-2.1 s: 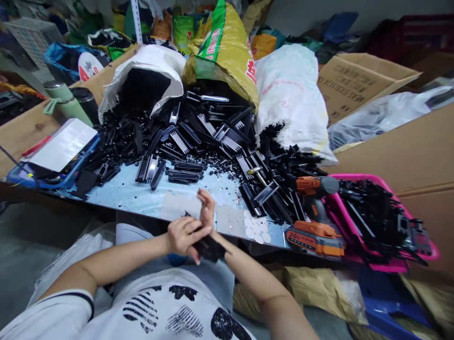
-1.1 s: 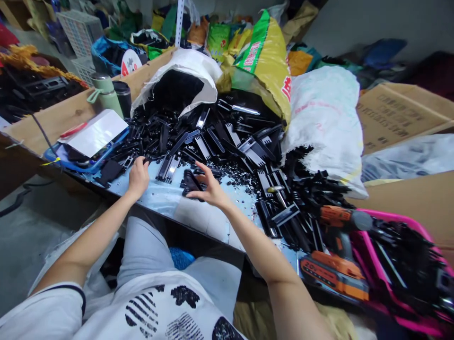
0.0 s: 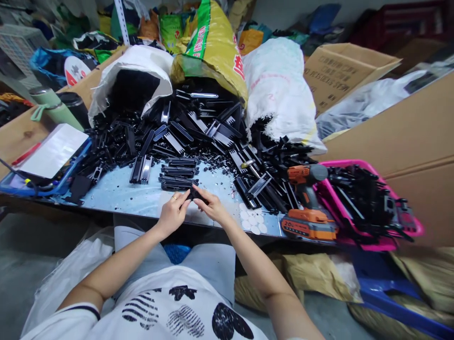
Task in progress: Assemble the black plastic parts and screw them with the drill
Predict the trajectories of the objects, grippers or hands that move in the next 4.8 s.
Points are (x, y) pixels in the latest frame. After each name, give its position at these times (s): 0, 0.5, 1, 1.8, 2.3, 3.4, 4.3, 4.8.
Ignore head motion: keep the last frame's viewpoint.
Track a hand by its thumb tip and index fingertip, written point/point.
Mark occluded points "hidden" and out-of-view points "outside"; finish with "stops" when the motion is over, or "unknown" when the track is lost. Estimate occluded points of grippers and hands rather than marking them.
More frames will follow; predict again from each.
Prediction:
long black plastic part: (197, 195) (199, 205) (197, 203) (194, 209) (201, 208) (194, 206) (192, 207) (190, 206)
thin black plastic strip: hidden hidden hidden (210, 216) (212, 217) (218, 217) (222, 214) (224, 215)
left hand: (189, 201)/(192, 190) (182, 202)/(180, 189) (188, 203)/(197, 200) (202, 220)/(198, 203) (212, 191)/(215, 183) (176, 201)/(178, 198) (179, 205)/(183, 198) (186, 214)/(183, 216)
right hand: (195, 202)/(191, 186) (206, 184)/(204, 173) (257, 138)/(262, 137) (208, 217)/(211, 213) (213, 217)/(216, 213) (214, 202)/(211, 200) (210, 217)/(205, 207) (181, 209)/(174, 198)

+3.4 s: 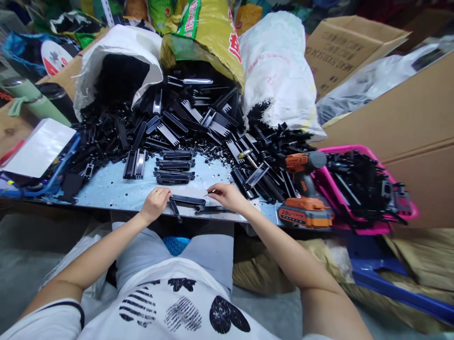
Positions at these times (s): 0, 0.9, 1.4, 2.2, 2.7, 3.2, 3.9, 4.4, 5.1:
long black plastic part: (189, 200) (187, 202) (185, 200) (198, 207) (196, 262) (172, 189) (167, 194) stops
long black plastic part: hidden hidden hidden hidden hidden hidden (211, 194) (205, 196) (199, 197)
left hand: (171, 195)/(173, 192) (174, 199)/(178, 192) (182, 207)/(179, 210) (195, 208)/(186, 200) (175, 271)/(199, 246) (176, 197)/(179, 190) (103, 150)/(97, 152) (184, 207)/(183, 203) (191, 199)/(196, 189)
right hand: (209, 194)/(207, 193) (206, 209)/(201, 200) (176, 203)/(169, 193) (208, 213)/(221, 211) (212, 238)/(186, 226) (189, 142)/(183, 139) (223, 199)/(228, 194) (200, 201)/(199, 190) (195, 204)/(192, 187)

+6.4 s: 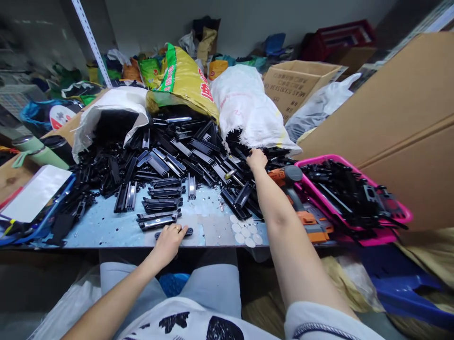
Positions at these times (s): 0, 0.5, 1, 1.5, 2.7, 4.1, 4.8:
long black plastic part: (177, 233) (177, 234) (180, 239) (180, 241) (180, 232) (180, 232) (193, 236)
thin black plastic strip: hidden (196, 232) (202, 244) (198, 247) (207, 240) (207, 240) (214, 238)
left hand: (174, 237)/(188, 228) (178, 210)/(178, 210) (196, 250)/(192, 228) (188, 250)/(187, 233) (185, 195)/(186, 191) (163, 235)/(166, 228) (198, 244)/(194, 231)
right hand: (248, 145)/(248, 149) (200, 241)/(197, 232) (207, 250)/(209, 241) (202, 249)/(207, 242) (217, 181)/(216, 183) (198, 228)/(196, 228) (199, 242)/(196, 226)

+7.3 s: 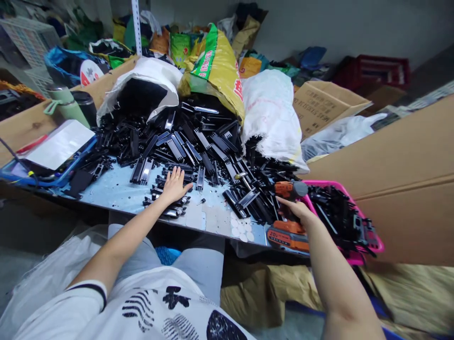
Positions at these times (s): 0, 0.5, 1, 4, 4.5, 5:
orange cordless drill: hidden (296, 207) hidden (221, 160) (214, 165) (207, 170)
left hand: (192, 186)/(183, 173) (191, 182)/(185, 170) (196, 184)/(188, 171) (168, 217)/(168, 196) stops

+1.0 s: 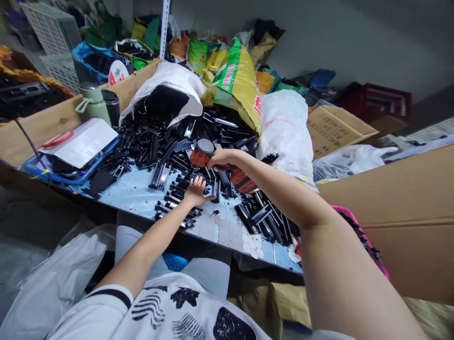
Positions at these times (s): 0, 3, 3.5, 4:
orange cordless drill: hidden (245, 177) (241, 182) (236, 188)
left hand: (214, 196)/(205, 181) (185, 227)/(186, 205) stops

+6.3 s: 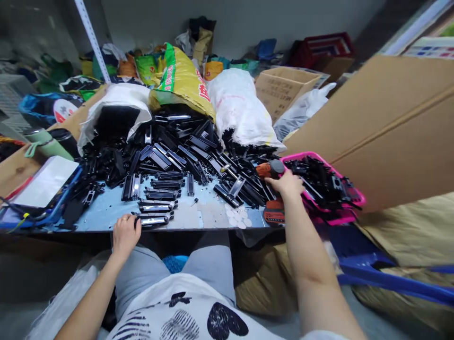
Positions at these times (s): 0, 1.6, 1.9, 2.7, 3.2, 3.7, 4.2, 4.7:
bunch of black plastic assemblies: (160, 200) (100, 313) hidden hidden hidden hidden hidden hidden
long black plastic part: hidden hidden hidden (175, 197) (190, 210) (181, 215) (182, 217) (184, 212)
small black plastic clip: hidden hidden hidden (145, 206) (162, 206) (166, 209) (173, 213) (176, 212)
left hand: (141, 219)/(140, 216) (86, 309)/(95, 310) (87, 267)/(83, 261) (150, 206)/(149, 200) (164, 210)/(164, 205) (171, 211)/(170, 204) (172, 217)/(175, 208) (174, 218)/(177, 207)
right hand: (267, 175)/(282, 171) (79, 312)/(96, 295) (97, 218)/(103, 215) (172, 200)/(173, 188) (193, 214)/(191, 206) (177, 206)/(174, 200) (180, 214)/(178, 203) (180, 219)/(176, 205)

